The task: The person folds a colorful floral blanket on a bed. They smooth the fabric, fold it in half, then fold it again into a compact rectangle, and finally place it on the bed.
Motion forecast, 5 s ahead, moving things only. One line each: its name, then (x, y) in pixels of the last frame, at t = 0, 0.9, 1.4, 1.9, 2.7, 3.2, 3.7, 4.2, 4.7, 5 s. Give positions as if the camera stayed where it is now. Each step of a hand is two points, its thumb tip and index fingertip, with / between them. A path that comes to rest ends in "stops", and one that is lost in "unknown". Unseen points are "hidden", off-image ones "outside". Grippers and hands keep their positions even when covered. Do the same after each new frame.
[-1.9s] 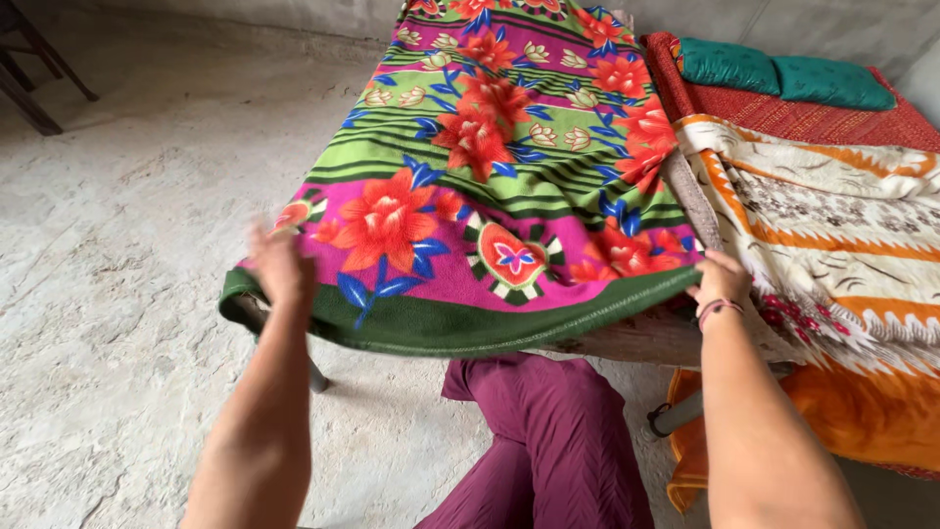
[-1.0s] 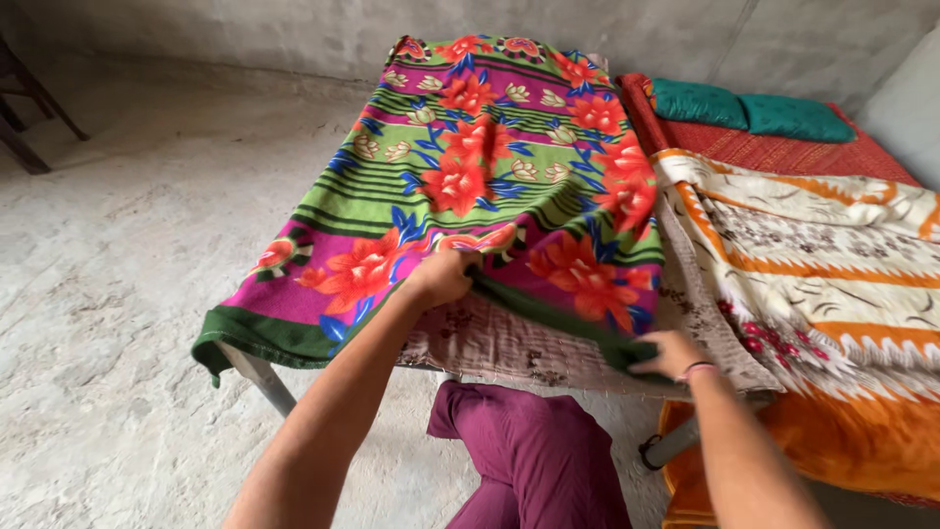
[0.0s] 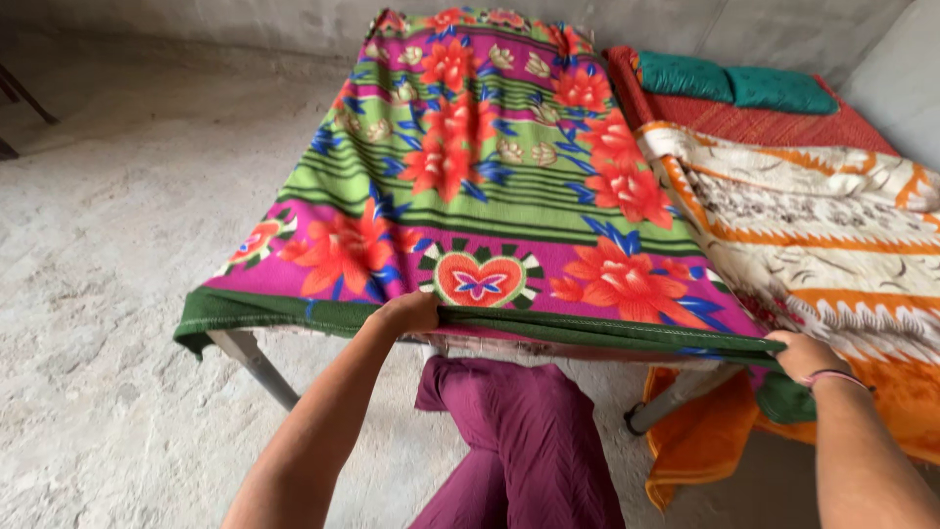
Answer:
colorful floral blanket: (470, 176) (461, 189) (468, 187) (486, 194) (491, 200) (487, 200) (491, 189) (487, 191) (473, 203) (477, 200)
left hand: (428, 317)/(431, 318) (422, 316)/(426, 312) (428, 300)/(426, 289) (310, 247)/(309, 241) (290, 309)/(282, 295) (443, 303)/(451, 299) (449, 323)/(445, 326) (434, 329)/(441, 325) (455, 290)/(450, 289) (491, 270)/(478, 254)
right hand: (773, 349)/(754, 336) (772, 365)/(757, 343) (473, 315)/(470, 276) (468, 299)/(447, 291) (472, 304)/(455, 298) (537, 273)/(531, 272) (722, 292)/(714, 288) (731, 313)/(726, 304) (698, 384)/(677, 378) (632, 304)/(627, 292)

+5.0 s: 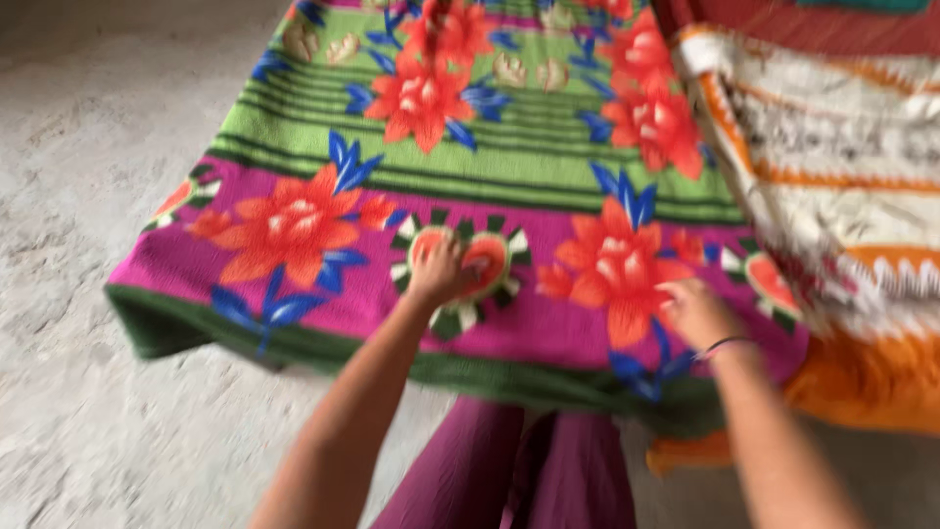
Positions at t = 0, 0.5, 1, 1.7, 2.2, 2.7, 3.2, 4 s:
colorful floral blanket: (463, 184) (485, 171) (489, 168) (491, 167) (493, 167) (497, 167) (484, 172) (487, 186)
left hand: (482, 273)/(468, 250) (487, 281)/(472, 259) (525, 270)/(504, 245) (570, 276)/(551, 248) (568, 280)/(550, 253) (582, 294)/(560, 262) (585, 296)/(569, 264) (523, 271)/(511, 249)
right hand: (665, 310)/(660, 294) (685, 311)/(703, 297) (785, 320)/(773, 336) (770, 315)/(775, 324) (743, 292)/(712, 283) (857, 314)/(880, 296) (762, 315)/(764, 302) (622, 282)/(634, 263)

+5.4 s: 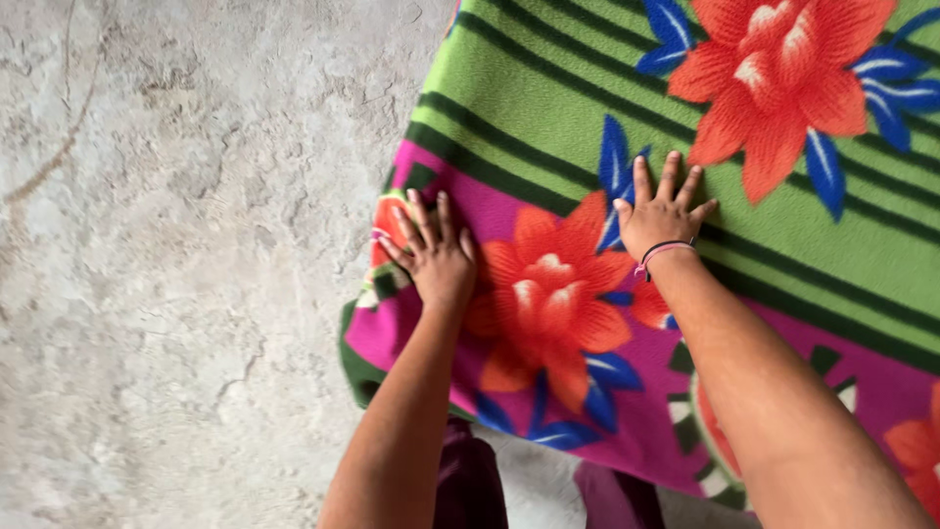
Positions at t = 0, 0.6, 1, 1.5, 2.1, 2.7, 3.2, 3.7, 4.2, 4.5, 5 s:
colorful floral blanket: (676, 220) (780, 211) (777, 151) (694, 105) outside outside outside outside outside outside outside
left hand: (465, 237)/(441, 201) (538, 173)/(540, 157) (551, 116)/(621, 53) (533, 90)/(582, 58) (571, 65)/(598, 67) outside outside outside outside outside outside
right hand: (620, 208)/(644, 166) (659, 255)/(710, 213) (658, 231)/(687, 205) (621, 216)/(656, 199) (557, 215)/(594, 259) (660, 8)/(702, 34) outside outside outside outside outside

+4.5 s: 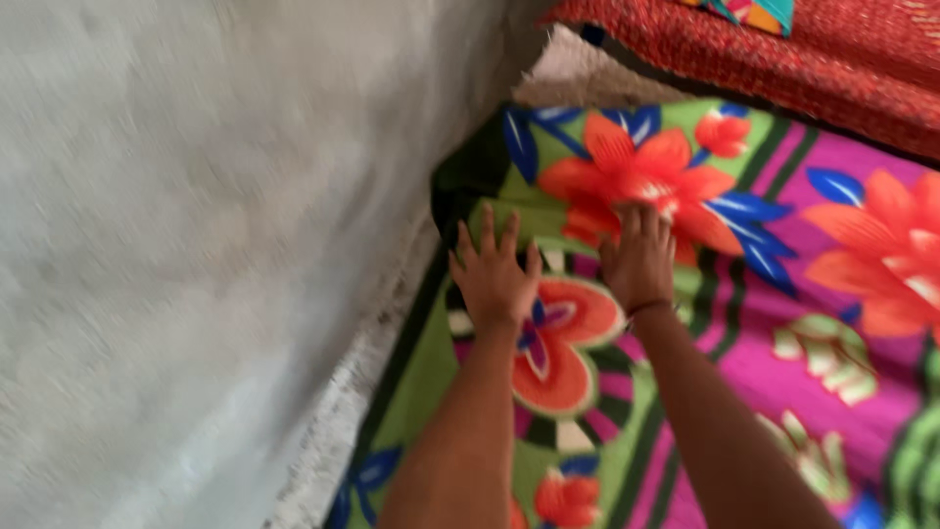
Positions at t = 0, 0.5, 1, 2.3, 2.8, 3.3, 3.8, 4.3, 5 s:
colorful floral blanket: (676, 323) (621, 283) (646, 297) (708, 367) (693, 411) (667, 450) (661, 397) (594, 402) (588, 482)
left hand: (534, 248)/(511, 215) (533, 229)/(520, 199) (536, 226)/(525, 196) (564, 248)/(547, 214) (573, 244)/(569, 204) (483, 311)/(478, 293) (368, 422)/(369, 430) (368, 424)/(371, 422) (288, 493)/(315, 472)
right hand: (605, 244)/(621, 211) (568, 186)/(579, 177) (616, 185)/(625, 171) (573, 283)/(582, 249) (573, 290)/(586, 255) (577, 308)/(591, 274) (538, 363)/(553, 319) (543, 335)/(567, 278) (436, 462)/(457, 421)

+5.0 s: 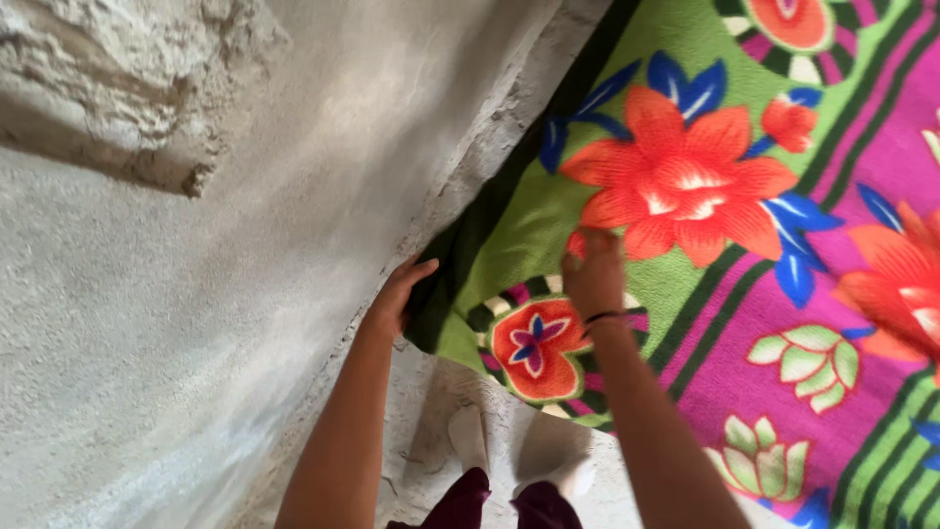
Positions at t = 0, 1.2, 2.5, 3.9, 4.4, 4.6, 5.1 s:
colorful floral blanket: (720, 264) (892, 477) (856, 408) (897, 227) (832, 150) (815, 154) (820, 147)
left hand: (437, 267)/(444, 259) (580, 404)/(590, 401) (491, 458)/(493, 443) (705, 116)/(729, 70) (692, 120)/(707, 75) (675, 125)/(690, 79) (658, 110)/(663, 72)
right hand: (563, 255)/(583, 225) (811, 416)/(811, 385) (665, 487)/(667, 472) (768, 137)/(776, 110) (721, 14)/(705, 6) (713, 14)/(711, 0) outside

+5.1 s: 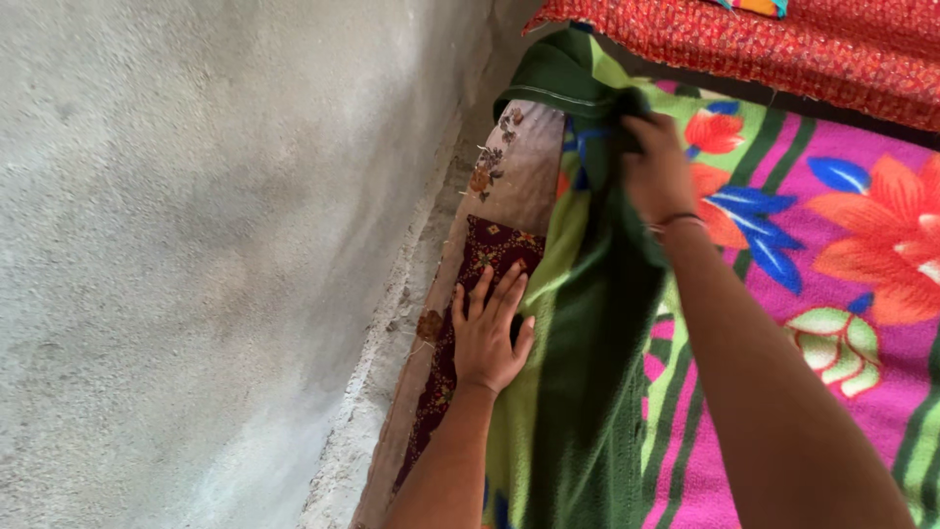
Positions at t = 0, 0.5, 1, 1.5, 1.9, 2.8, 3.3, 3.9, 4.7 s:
colorful floral blanket: (742, 309) (640, 280) (660, 287) (676, 296) (689, 326) (795, 419) outside outside outside
left hand: (530, 317)/(522, 275) (515, 330)/(509, 288) (507, 317)/(502, 274) (517, 304)/(506, 258) (554, 267)/(551, 260) (613, 285)/(605, 266) (635, 342)/(635, 307) outside outside
right hand: (636, 160)/(634, 126) (656, 88)/(693, 38) (675, 134)/(692, 92) (677, 166)/(711, 125) (694, 174)/(729, 119) (755, 452)/(744, 442) outside outside outside

